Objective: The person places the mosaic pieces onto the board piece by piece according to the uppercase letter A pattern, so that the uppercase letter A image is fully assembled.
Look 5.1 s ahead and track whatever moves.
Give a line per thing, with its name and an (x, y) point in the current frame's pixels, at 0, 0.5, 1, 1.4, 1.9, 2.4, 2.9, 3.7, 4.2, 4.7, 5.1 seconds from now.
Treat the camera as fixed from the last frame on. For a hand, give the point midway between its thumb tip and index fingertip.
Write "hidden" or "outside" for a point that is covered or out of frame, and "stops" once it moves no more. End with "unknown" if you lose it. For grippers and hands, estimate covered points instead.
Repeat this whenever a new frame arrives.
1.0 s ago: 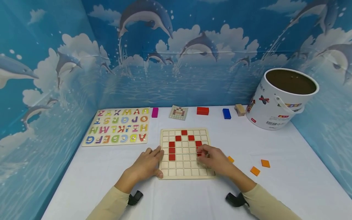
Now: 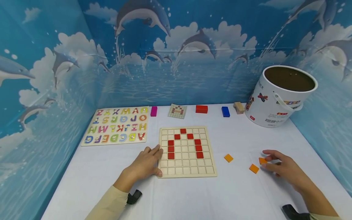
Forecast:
orange square tile: (263, 161) (264, 163) (257, 154) (219, 141) (182, 146) (178, 149) stops
orange square tile: (254, 169) (254, 169) (254, 169) (254, 169) (254, 169) (254, 169) (254, 169) (254, 171) (259, 165) (240, 148) (213, 139)
right hand: (267, 157) (267, 162) (258, 151) (224, 141) (188, 145) (189, 148) (231, 155) (255, 171) (257, 165) (243, 147) (218, 138)

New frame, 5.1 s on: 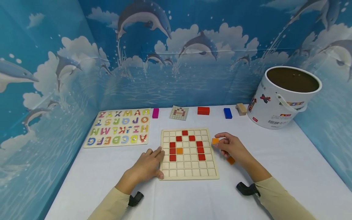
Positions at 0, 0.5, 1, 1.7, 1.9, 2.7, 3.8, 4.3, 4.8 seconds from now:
orange square tile: (215, 141) (190, 149) (186, 150) stops
orange square tile: (231, 160) (231, 160) (231, 160) (231, 160) (231, 160) (230, 160) (225, 141) (202, 143) (194, 150)
right hand: (220, 140) (195, 149) (192, 151) (235, 156) (239, 155) (235, 161) (228, 141) (206, 143) (199, 151)

